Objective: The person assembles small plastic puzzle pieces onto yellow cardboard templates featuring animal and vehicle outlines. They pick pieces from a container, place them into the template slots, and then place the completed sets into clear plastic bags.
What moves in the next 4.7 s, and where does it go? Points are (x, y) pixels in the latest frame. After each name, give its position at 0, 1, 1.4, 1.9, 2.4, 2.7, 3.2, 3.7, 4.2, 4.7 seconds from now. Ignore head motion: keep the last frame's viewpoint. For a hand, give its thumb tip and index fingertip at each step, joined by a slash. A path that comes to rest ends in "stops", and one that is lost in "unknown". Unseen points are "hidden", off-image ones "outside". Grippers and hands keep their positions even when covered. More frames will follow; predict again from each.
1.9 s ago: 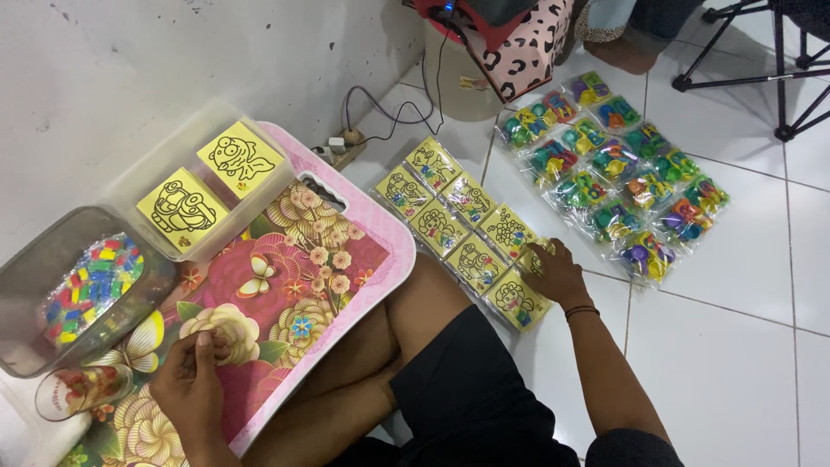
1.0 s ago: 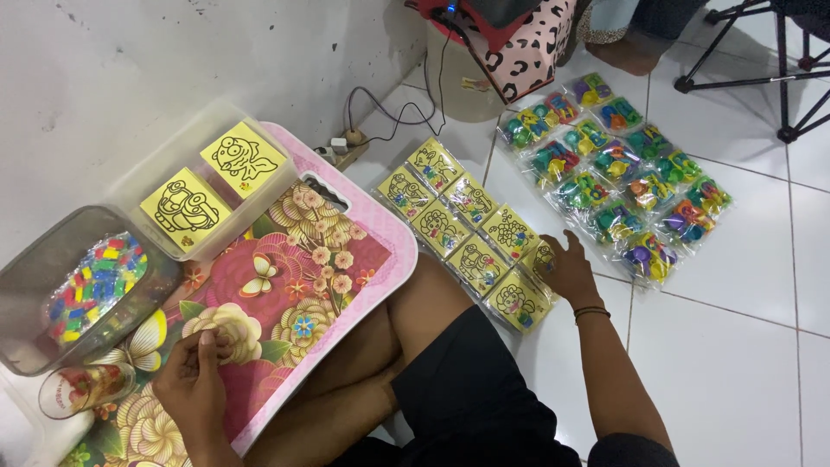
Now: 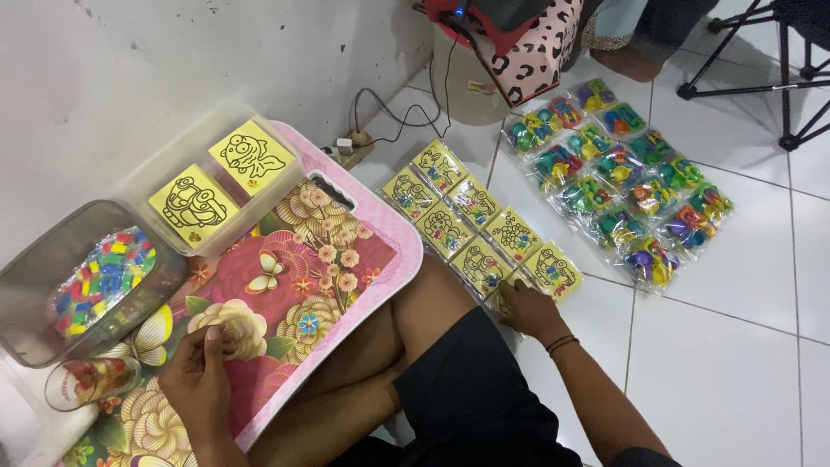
clear plastic bag: hidden hidden hidden hidden hidden (12, 385) outside outside (245, 310) (228, 298)
left hand: (212, 329)/(222, 329) (211, 331)/(223, 332) (208, 334)/(222, 335) (171, 369)/(201, 361) outside (4, 415)/(28, 398) outside outside (229, 331)/(242, 326) (181, 332)/(176, 306)
right hand: (499, 323)/(499, 286) (492, 246)/(497, 231) (285, 267)/(276, 258) (244, 299)/(231, 279) (250, 297)/(233, 282) (254, 293)/(238, 278) (247, 294)/(235, 282) (237, 300)/(239, 278) (247, 288)/(242, 275) (260, 257)/(259, 256)

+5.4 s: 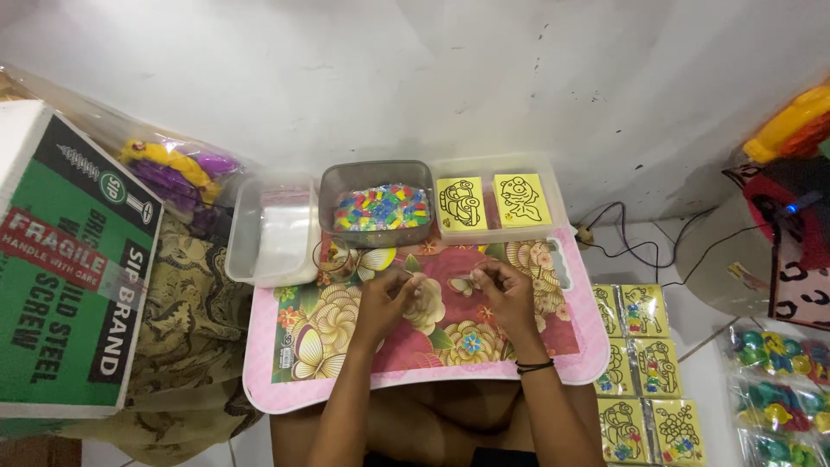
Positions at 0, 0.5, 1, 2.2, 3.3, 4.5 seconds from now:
clear plastic bag: (446, 282) (446, 285) (445, 284) (443, 280) (440, 270) (431, 265)
left hand: (422, 279)/(422, 285) (419, 279)/(409, 299) (419, 288)/(409, 304) (418, 284)/(404, 310) (402, 275)/(405, 294) (396, 271)/(406, 282)
right hand: (476, 271)/(475, 267) (481, 265)/(481, 270) (465, 297)/(452, 289) (469, 293)/(452, 269) (523, 244)/(528, 238) (538, 190)/(533, 180)

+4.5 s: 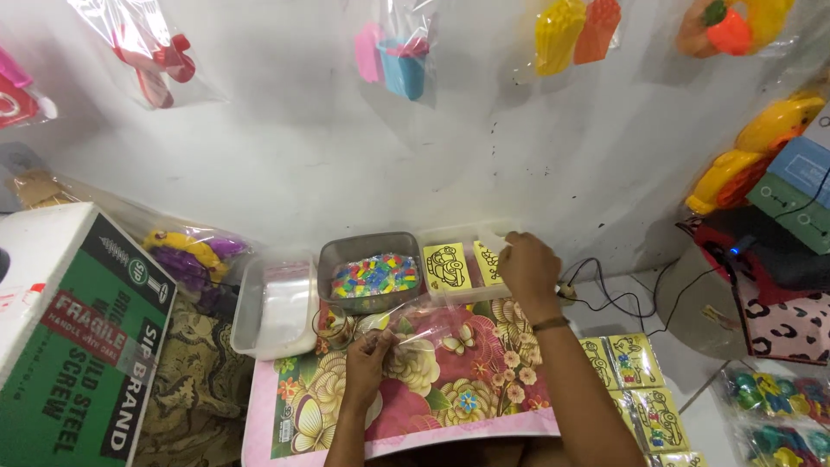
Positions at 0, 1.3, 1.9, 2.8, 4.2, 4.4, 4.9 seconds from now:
yellow fish outline card: (492, 261) (488, 309) (488, 312) (482, 318) (436, 334) (432, 333) (418, 340)
left hand: (389, 332)/(399, 342) (398, 337)/(400, 353) (396, 336)/(399, 349) (402, 334)/(404, 346) (412, 355)/(408, 332) stops
right hand: (509, 250)/(504, 242) (496, 324)/(522, 301) (501, 327)/(524, 303) (497, 328)/(516, 303) (475, 331)/(473, 316) (465, 335)/(464, 319) (461, 338)/(450, 328)

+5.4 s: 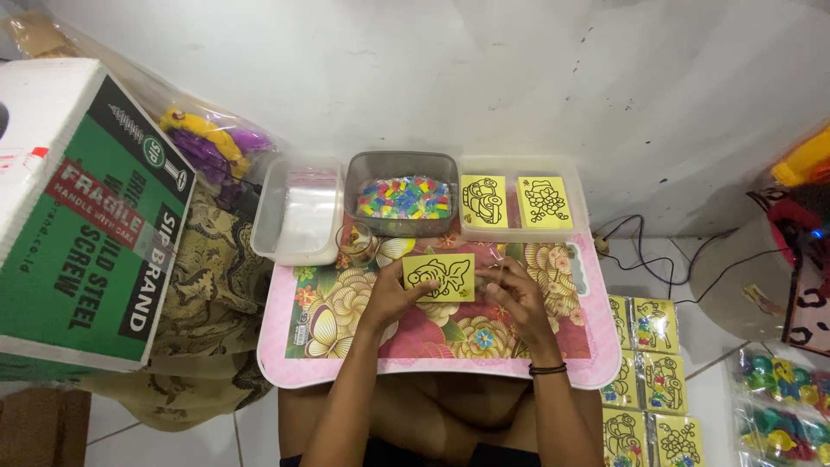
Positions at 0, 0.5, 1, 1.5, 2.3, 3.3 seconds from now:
clear plastic bag: (454, 278) (453, 273) (446, 267) (445, 270) (434, 264) (445, 263)
small packet of colorful pieces: hidden hidden hidden hidden (377, 200) (468, 192)
left hand: (439, 287)/(433, 265) (433, 279)/(430, 262) (427, 276)/(424, 262) (432, 272)/(429, 258) (426, 266)/(423, 251) (429, 269)/(423, 258)
right hand: (490, 286)/(476, 273) (509, 277)/(507, 277) (549, 272)/(541, 276) (426, 206)/(426, 199) (375, 209)/(379, 212) (461, 186)/(472, 187)

